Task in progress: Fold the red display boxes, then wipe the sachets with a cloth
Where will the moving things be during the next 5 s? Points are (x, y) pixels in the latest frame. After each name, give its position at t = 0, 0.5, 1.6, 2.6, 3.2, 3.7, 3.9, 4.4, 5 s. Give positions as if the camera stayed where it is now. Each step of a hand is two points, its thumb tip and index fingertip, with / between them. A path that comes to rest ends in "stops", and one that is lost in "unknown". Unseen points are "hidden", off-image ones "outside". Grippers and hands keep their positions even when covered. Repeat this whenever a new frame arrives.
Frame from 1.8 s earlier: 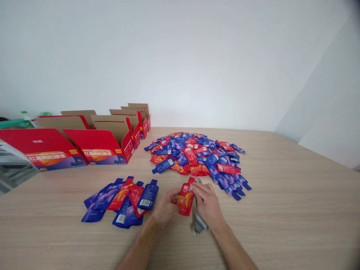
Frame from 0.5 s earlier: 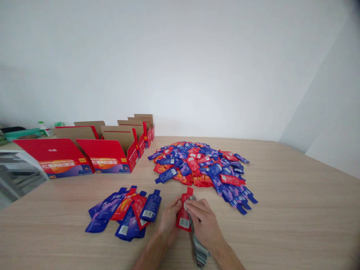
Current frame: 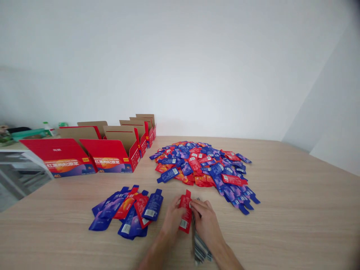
grey striped cloth: (201, 249) (200, 253) (198, 250) (201, 250) (189, 242) (193, 236) (191, 238) (188, 239) (186, 241)
red sachet: (184, 213) (178, 205) (150, 205) stops
blue sachet: (168, 175) (168, 175) (168, 175) (172, 187) (184, 200) (183, 207) (182, 211) (177, 203) (178, 203)
left hand: (187, 206)/(188, 198) (176, 208)/(179, 191) (171, 192)/(168, 181) (172, 190)/(169, 184) (183, 209)/(182, 189) (182, 208)/(183, 190) (182, 212)/(187, 195) (175, 199)/(176, 191) (176, 197)/(183, 195)
right hand: (195, 207)/(187, 205) (193, 210)/(185, 211) (193, 211)/(186, 211) (195, 210)/(188, 211) (184, 218)/(179, 204) (197, 212)/(185, 199) (194, 212)/(181, 200) (189, 210)/(183, 198) (189, 219)/(174, 206)

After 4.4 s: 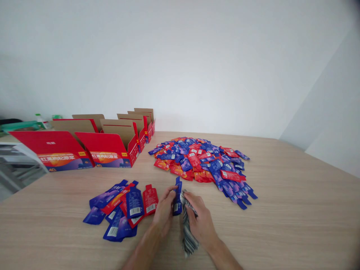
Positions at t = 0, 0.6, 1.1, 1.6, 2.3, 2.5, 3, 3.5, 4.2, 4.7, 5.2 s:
grey striped cloth: (189, 234) (187, 235) (189, 233) (192, 231) (204, 215) (204, 215) (214, 220) (207, 231) (207, 231) (207, 231) (203, 239)
red sachet: (150, 200) (150, 200) (150, 200) (150, 200) (145, 192) (136, 194) (136, 201) stops
blue sachet: (177, 198) (179, 199) (181, 205) (175, 189) (156, 193) (148, 194) (148, 206) stops
blue sachet: hidden hidden hidden hidden hidden hidden hidden hidden (182, 175) (181, 187) (180, 188)
left hand: (176, 194)/(176, 186) (177, 193)/(184, 191) (180, 196)/(185, 197) (179, 199)/(178, 184) (156, 201)/(157, 193) (147, 203)/(148, 195) (173, 196)/(170, 183) (192, 172)/(188, 163) (189, 188)/(186, 177) (187, 206)/(185, 190) (189, 197)/(184, 193)
right hand: (190, 205)/(184, 194) (190, 214)/(175, 202) (194, 207)/(183, 193) (196, 203)/(188, 192) (174, 222)/(169, 206) (175, 216)/(171, 202) (198, 209)/(195, 202) (196, 174)/(198, 164) (193, 188)/(192, 176) (194, 203)/(191, 188) (206, 213)/(212, 207)

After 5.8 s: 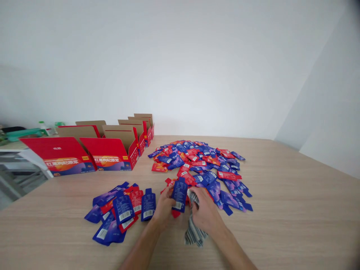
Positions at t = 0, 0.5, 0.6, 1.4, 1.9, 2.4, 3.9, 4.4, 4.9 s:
grey striped cloth: (194, 228) (188, 235) (189, 232) (191, 236) (185, 236) (185, 233) (190, 234) (190, 234) (190, 230)
blue sachet: (179, 195) (179, 197) (180, 200) (180, 205) (173, 198) (176, 200) (153, 190) (150, 196) (150, 196)
red sachet: hidden hidden hidden hidden hidden (166, 192) (166, 192) (174, 200) (167, 185)
left hand: (176, 203)/(178, 185) (174, 216)/(178, 183) (175, 218)/(181, 184) (175, 220)/(181, 187) (174, 198)/(171, 184) (173, 191)/(178, 191) (154, 195)/(156, 187) (170, 210)/(179, 194) (170, 193)/(170, 194)
right hand: (198, 204)/(190, 191) (181, 206)/(173, 199) (185, 200)/(178, 194) (187, 203)/(177, 197) (184, 201)/(182, 193) (184, 203)/(179, 195) (188, 204)/(179, 196) (188, 204)/(179, 196) (190, 201)/(183, 193)

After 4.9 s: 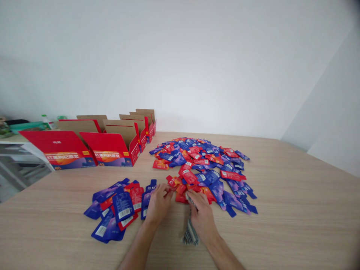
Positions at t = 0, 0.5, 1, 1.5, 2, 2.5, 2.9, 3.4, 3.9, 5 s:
grey striped cloth: (191, 229) (187, 240) (191, 227) (191, 230) (192, 233) (188, 233) (187, 238) (191, 239) (191, 232) (192, 243)
red sachet: (170, 191) (173, 191) (178, 196) (177, 198) (181, 211) (175, 203) (178, 200) (181, 203) (181, 206) (149, 188)
left hand: (172, 192)/(171, 194) (170, 188)/(172, 180) (179, 200)/(180, 184) (181, 202)/(182, 187) (182, 213)/(187, 195) (176, 199)/(174, 189) (175, 192)/(180, 190) (177, 195)/(179, 187) (179, 199)/(183, 191) (155, 198)/(157, 178)
right hand: (192, 201)/(186, 193) (186, 212)/(175, 204) (195, 204)/(183, 196) (193, 209)/(178, 201) (191, 204)/(180, 198) (188, 203)/(182, 195) (187, 209)/(176, 202) (190, 209)/(178, 200) (194, 201)/(185, 192) (188, 209)/(179, 203)

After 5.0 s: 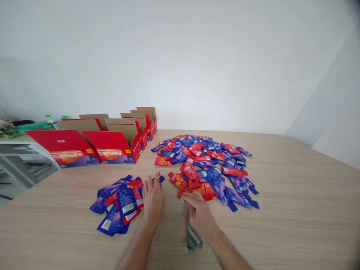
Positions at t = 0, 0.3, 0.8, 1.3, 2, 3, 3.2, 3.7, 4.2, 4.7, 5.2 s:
grey striped cloth: (193, 235) (194, 235) (195, 233) (196, 231) (191, 231) (194, 221) (194, 220) (198, 214) (193, 216) (188, 226) (191, 219)
red sachet: (178, 181) (178, 181) (178, 181) (177, 182) (175, 184) (180, 197) (181, 199) (182, 199) (182, 198) (180, 190) (180, 188)
left hand: (157, 193)/(158, 174) (164, 193)/(165, 184) (176, 187)/(176, 193) unknown
right hand: (190, 203)/(180, 198) (190, 203)/(180, 198) (193, 202)/(183, 196) (194, 200)/(185, 195) (190, 205)/(178, 201) (196, 201)/(183, 194) (198, 197)/(186, 190) (203, 194)/(193, 185) (199, 192)/(194, 185) (189, 200)/(182, 193) (197, 197)/(193, 189)

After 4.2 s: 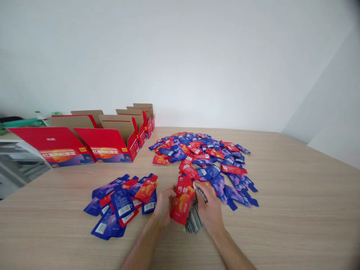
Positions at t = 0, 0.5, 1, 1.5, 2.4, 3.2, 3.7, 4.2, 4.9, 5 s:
grey striped cloth: (194, 218) (189, 228) (192, 222) (197, 225) (197, 231) (198, 230) (198, 229) (196, 228) (198, 213) (198, 214)
red sachet: (146, 190) (146, 190) (146, 190) (146, 190) (143, 190) (135, 192) stops
red sachet: (183, 202) (181, 194) (180, 190) (186, 200) (154, 183) (153, 189) stops
red sachet: hidden hidden hidden hidden (183, 187) (185, 185) (181, 192) (187, 192) (187, 199) (182, 196)
left hand: (179, 198)/(181, 188) (177, 184)/(186, 186) (175, 183)/(181, 180) (184, 189)/(188, 190) (159, 194)/(164, 186) (185, 187)/(181, 184) (183, 192)/(183, 191) (186, 203)/(187, 178) (185, 197)/(187, 184) (180, 187)/(182, 182)
right hand: (199, 192)/(195, 185) (189, 201)/(182, 193) (198, 198)/(193, 190) (196, 194)/(188, 188) (194, 198)/(186, 193) (196, 198)/(188, 192) (195, 196)/(189, 190) (194, 201)/(182, 197) (203, 188)/(199, 182) (203, 188)/(199, 182)

